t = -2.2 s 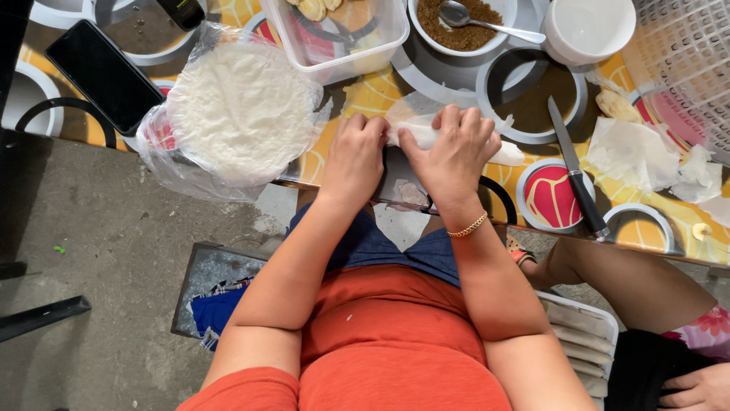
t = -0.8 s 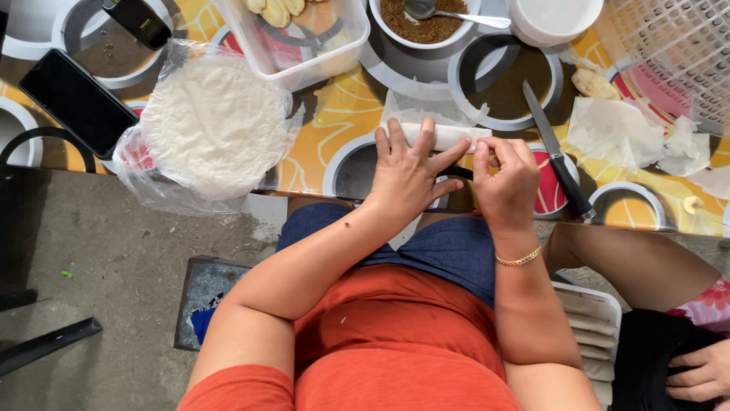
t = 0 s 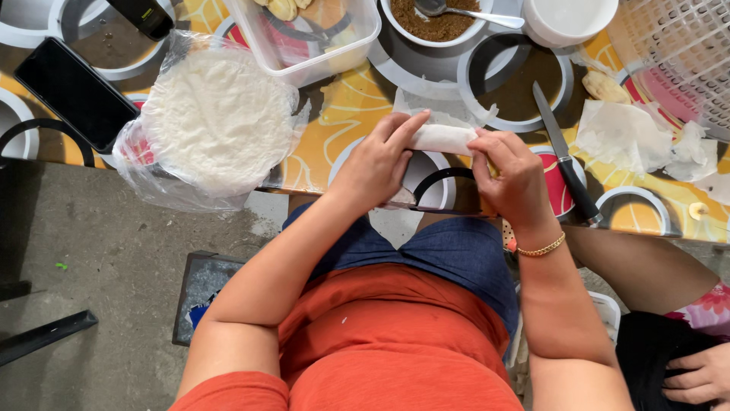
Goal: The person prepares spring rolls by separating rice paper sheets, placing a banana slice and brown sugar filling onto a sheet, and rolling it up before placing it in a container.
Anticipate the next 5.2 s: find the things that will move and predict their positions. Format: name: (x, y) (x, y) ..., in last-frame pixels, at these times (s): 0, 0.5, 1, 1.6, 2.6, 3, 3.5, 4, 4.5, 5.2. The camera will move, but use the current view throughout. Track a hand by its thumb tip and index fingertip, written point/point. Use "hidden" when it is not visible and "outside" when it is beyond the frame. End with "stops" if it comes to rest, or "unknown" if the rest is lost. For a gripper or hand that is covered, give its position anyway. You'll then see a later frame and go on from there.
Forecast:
white spring roll: (439, 138) (438, 131) (442, 114) (444, 122) (447, 126) (426, 131) (441, 130) (442, 106) (441, 100) (537, 207)
left hand: (409, 155)/(426, 112) (401, 139)/(417, 117) (398, 118)/(421, 96) (418, 130)/(435, 106) (416, 146)/(425, 121) (414, 144)/(420, 120) (409, 141)/(421, 122) (416, 98)/(430, 83) (428, 116)/(438, 88) (498, 160)/(522, 172)
right hand: (473, 149)/(473, 142) (465, 145)/(458, 118) (484, 116)/(460, 104) (458, 140)/(456, 111) (496, 113)/(482, 63) (430, 144)/(409, 87) (452, 147)/(450, 107) (469, 104)/(469, 101) (452, 117)/(451, 105) (552, 229)/(556, 201)

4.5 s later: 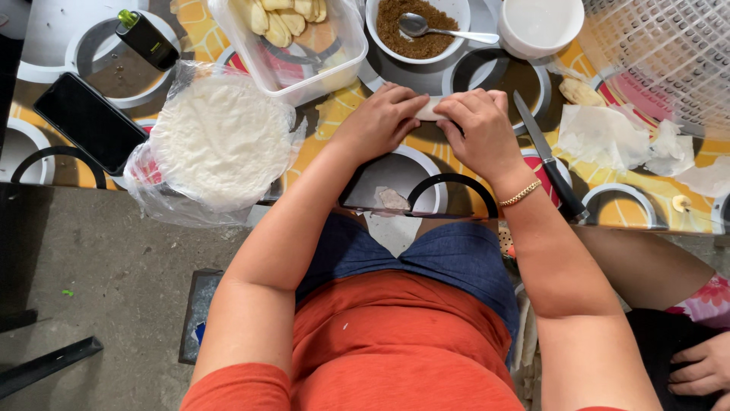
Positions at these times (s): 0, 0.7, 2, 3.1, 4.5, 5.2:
white spring roll: (429, 108) (523, 199) (591, 354) (609, 357) outside hidden
left hand: (418, 124)/(426, 97) (483, 157)/(507, 168) (404, 134)/(419, 128) (405, 138)/(417, 126) (404, 142)/(416, 133) (327, 179)/(326, 159)
right hand: (440, 123)/(438, 112) (539, 219)/(539, 191) (595, 359)/(595, 348) (620, 366)/(621, 364) outside (589, 357)/(592, 356)

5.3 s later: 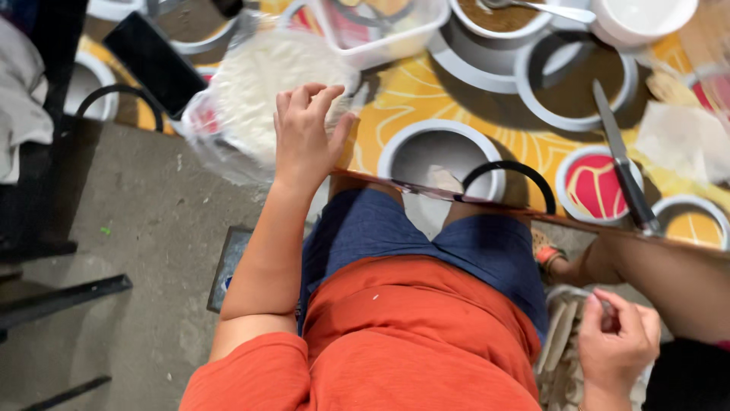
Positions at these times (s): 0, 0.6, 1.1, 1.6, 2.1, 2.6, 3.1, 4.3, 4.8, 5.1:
round rice paper sheet: hidden hidden hidden (262, 66) (260, 67) (263, 77) (276, 90) (436, 125) (430, 129) (432, 118)
left hand: (351, 119)/(344, 95) (222, 126)/(218, 110) (229, 120)/(224, 103) (215, 103)/(207, 81) (219, 106)/(208, 86) (251, 66)/(234, 57) (270, 88)/(258, 68) (361, 132)/(350, 71) (401, 127)/(413, 133) (406, 133)/(420, 135)
right hand: (593, 302)/(595, 300) (292, 133)/(282, 122) (251, 102)/(253, 98) (251, 126)/(245, 106) (266, 97)/(268, 95) (299, 75)/(293, 72) (298, 64)/(298, 62) (480, 41)/(478, 41) (443, 102)/(459, 95) (440, 108)/(450, 97)

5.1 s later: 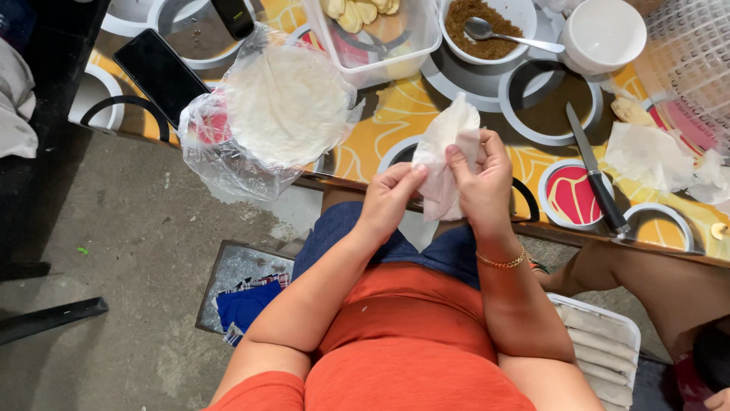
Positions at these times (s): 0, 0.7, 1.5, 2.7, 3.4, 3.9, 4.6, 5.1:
round rice paper sheet: (445, 154) (563, 178) (465, 168) (484, 151) (477, 167) (479, 122) (463, 119) (463, 119)
round rice paper sheet: hidden (219, 40) (275, 96) stops
left hand: (418, 167)/(430, 169) (225, 42)/(224, 33) (433, 184)/(427, 157) (447, 139)/(438, 106) (428, 141)/(446, 125) (433, 119)/(432, 96) (426, 121)/(431, 101) (346, 106)/(342, 89)
right hand: (452, 146)/(459, 137) (597, 151)/(603, 129) (512, 182)/(530, 158) (612, 128)/(619, 122) (526, 151)/(540, 138) (520, 125)/(538, 107) (582, 145)/(583, 136) (609, 164)/(619, 157)

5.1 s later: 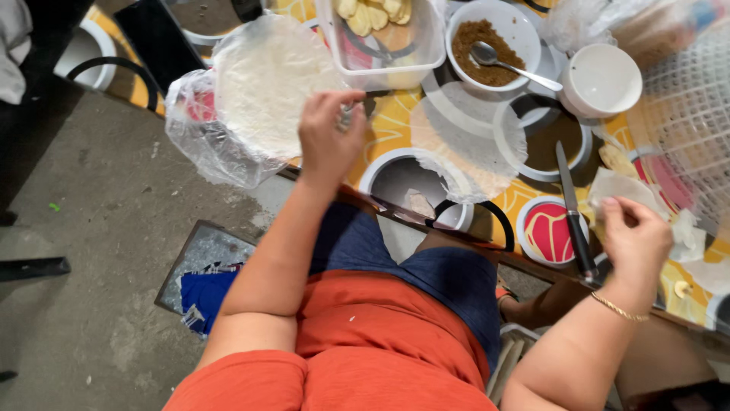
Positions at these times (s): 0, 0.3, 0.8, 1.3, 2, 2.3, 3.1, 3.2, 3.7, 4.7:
round rice paper sheet: (278, 85) (282, 84) (239, 29) (339, 150) (523, 157) (482, 179) (486, 173) (489, 166) stops
torn rice paper piece: (625, 194) (625, 194) (625, 194) (625, 194) (625, 194) (625, 194) (625, 194) (625, 194) (625, 194) (640, 208)
left hand: (360, 111)/(358, 93) (323, 93)/(318, 87) (219, 18)/(227, 22) (242, 91)/(325, 88) (456, 129)/(476, 123) (422, 156)/(436, 154) (440, 157)/(438, 143) (449, 165)/(455, 139) (458, 191)/(472, 148) (429, 133)/(438, 119)
right hand: (610, 206)/(620, 201) (467, 172)/(468, 164) (313, 143)/(314, 116) (419, 180)/(384, 151) (570, 190)/(573, 180) (484, 232)/(481, 214) (469, 233)/(476, 212) (468, 233)/(478, 211) (623, 208)/(632, 201) (658, 198)/(657, 199)

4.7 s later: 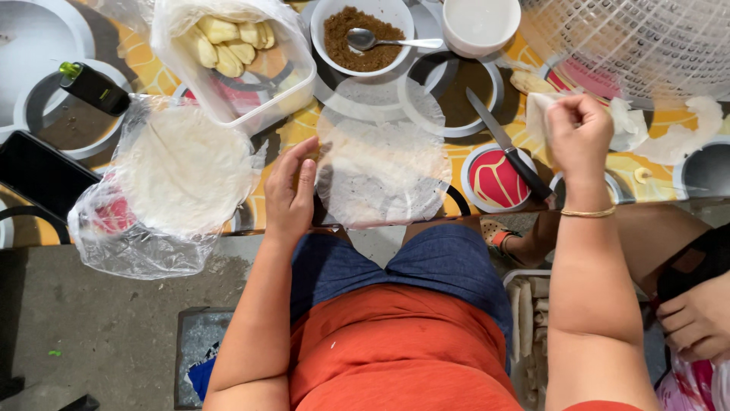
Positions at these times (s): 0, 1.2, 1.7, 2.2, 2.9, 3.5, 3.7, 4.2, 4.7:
torn rice paper piece: (550, 123) (457, 174) (434, 190) (444, 203) (426, 200) (360, 200) (382, 209) (376, 187) (377, 148)
left hand: (310, 160)/(313, 142) (427, 179)/(443, 171) (435, 213)/(427, 191) (431, 202)/(428, 201) (416, 201)/(406, 200) (332, 165)/(355, 168) (351, 170)/(381, 181) (345, 174)/(354, 170) (338, 144)/(333, 122)
right hand: (560, 107)/(560, 108) (485, 138)/(480, 120) (453, 183)/(444, 151) (453, 176)/(453, 174) (429, 182)/(439, 180) (563, 106)/(589, 82) (466, 157)/(465, 139) (414, 171)/(418, 164) (420, 134)/(425, 124)

